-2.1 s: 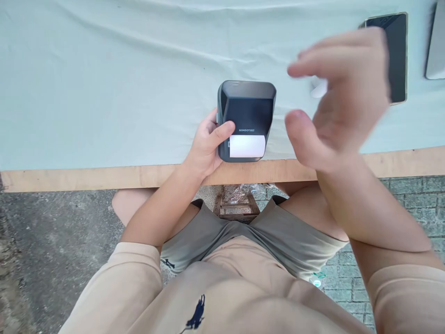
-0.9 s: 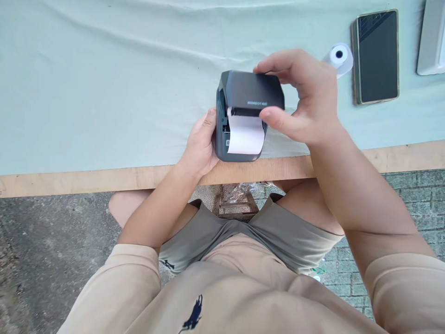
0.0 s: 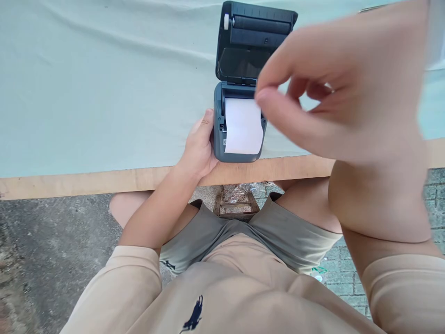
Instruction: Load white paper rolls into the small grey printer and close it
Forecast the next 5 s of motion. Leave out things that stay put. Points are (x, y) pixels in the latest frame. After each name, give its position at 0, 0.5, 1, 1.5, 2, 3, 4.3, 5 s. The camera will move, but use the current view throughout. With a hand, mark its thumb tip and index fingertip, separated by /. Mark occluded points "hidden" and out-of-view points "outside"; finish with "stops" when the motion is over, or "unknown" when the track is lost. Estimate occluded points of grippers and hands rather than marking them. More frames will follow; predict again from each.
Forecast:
white paper roll with wide black core: (243, 116) (244, 120) (298, 74) (324, 52) (290, 62) (292, 57) stops
white paper roll with narrow core: (335, 59) (335, 59) (335, 59) (335, 59) (335, 59) (333, 64) (238, 106) (238, 107)
right hand: (255, 88)/(259, 97) (249, 120)/(257, 117) (295, 92)/(282, 85) (311, 54)/(313, 56) (283, 82)/(287, 53) (317, 83)/(351, 21) (272, 114)/(248, 106) (266, 108)/(248, 108)

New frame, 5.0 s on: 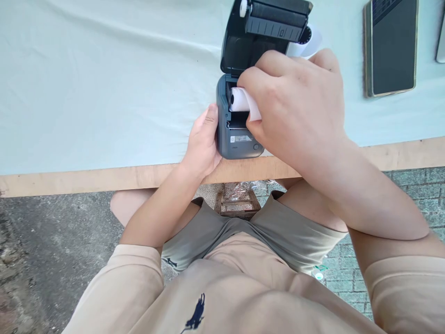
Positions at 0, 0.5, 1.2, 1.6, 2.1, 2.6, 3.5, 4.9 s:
white paper roll with narrow core: (243, 101) (245, 104) (242, 112) (244, 112) (248, 115) hidden hidden hidden
left hand: (211, 99)/(233, 111) (212, 99)/(235, 107) (209, 99)/(231, 103) (241, 132)/(231, 101) (244, 135)/(234, 103) (243, 135)/(233, 106) (224, 106)/(239, 106) (212, 99)/(234, 105)
right hand: (273, 103)/(253, 103) (266, 96)/(253, 102) (247, 143)/(247, 145) (248, 145)/(249, 141) (304, 71)/(305, 12) (266, 113)/(266, 79) (256, 127)/(259, 75) (249, 134)/(254, 91)

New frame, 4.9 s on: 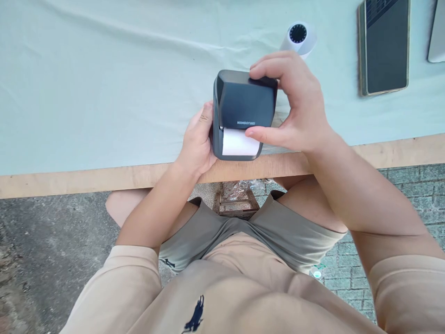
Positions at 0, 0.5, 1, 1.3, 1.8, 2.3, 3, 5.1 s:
small grey printer: (243, 114) (244, 113) (240, 109) (241, 110) (241, 110) (238, 109) (238, 109) (234, 107)
white paper roll with wide black core: (297, 40) (297, 40) (297, 40) (297, 40) (297, 40) (297, 40) (297, 40) (259, 101)
white paper roll with narrow core: hidden (245, 114) (242, 110) (244, 112) (247, 109) (287, 82) (341, 47) (334, 60)

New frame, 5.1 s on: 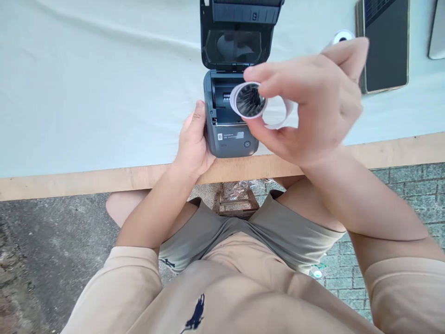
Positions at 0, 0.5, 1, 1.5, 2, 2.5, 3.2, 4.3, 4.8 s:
small grey printer: (232, 108) (235, 109) (235, 108) (235, 107) (234, 106) (239, 107) (240, 113) (237, 113) (237, 113)
white paper roll with wide black core: (256, 101) (245, 98) (243, 100) (237, 112) (237, 112) (242, 114) hidden hidden hidden
left hand: (198, 94)/(226, 100) (200, 95)/(225, 107) (201, 96)/(226, 104) (198, 92)/(226, 103) (205, 98)/(224, 106) (235, 136)/(226, 107) (234, 132)/(230, 106) (218, 104)/(233, 101) (205, 98)/(224, 106)
right hand: (249, 102)/(252, 82) (252, 101)/(237, 84) (255, 94)/(239, 91) (246, 127)/(246, 139) (234, 153)/(240, 144) (296, 74)/(294, 42) (245, 116)/(249, 75) (233, 150)/(247, 61) (231, 153)/(242, 79)

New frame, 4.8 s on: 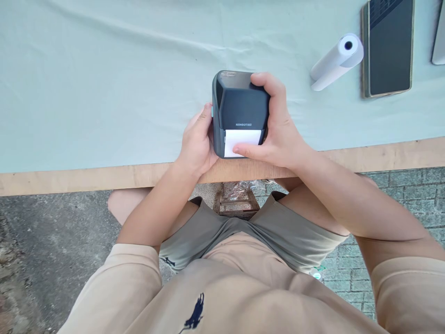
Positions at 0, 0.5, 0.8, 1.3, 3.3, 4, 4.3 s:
white paper roll with wide black core: hidden hidden hidden hidden (242, 110) (251, 111) (342, 53)
left hand: (209, 98)/(228, 106) (215, 114)/(229, 111) (214, 107)/(232, 108) (213, 100)/(230, 107) (211, 101)/(230, 107) (214, 103)/(235, 105) (211, 101)/(233, 105)
right hand: (234, 152)/(247, 80) (235, 152)/(248, 82) (235, 153)/(247, 81) (236, 154)/(248, 83) (254, 82)/(248, 101) (255, 116)/(263, 109) (339, 82)/(336, 59)

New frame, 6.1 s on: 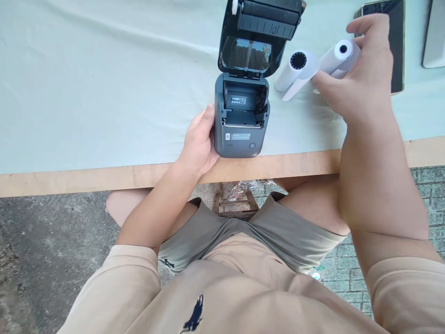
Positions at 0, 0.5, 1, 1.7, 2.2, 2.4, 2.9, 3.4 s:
white paper roll with narrow core: (336, 60) (378, 23) (320, 56) (250, 96) (253, 101) (250, 101) (256, 93) (250, 100)
right hand: (319, 88)/(340, 37) (355, 32)/(370, 8) unknown

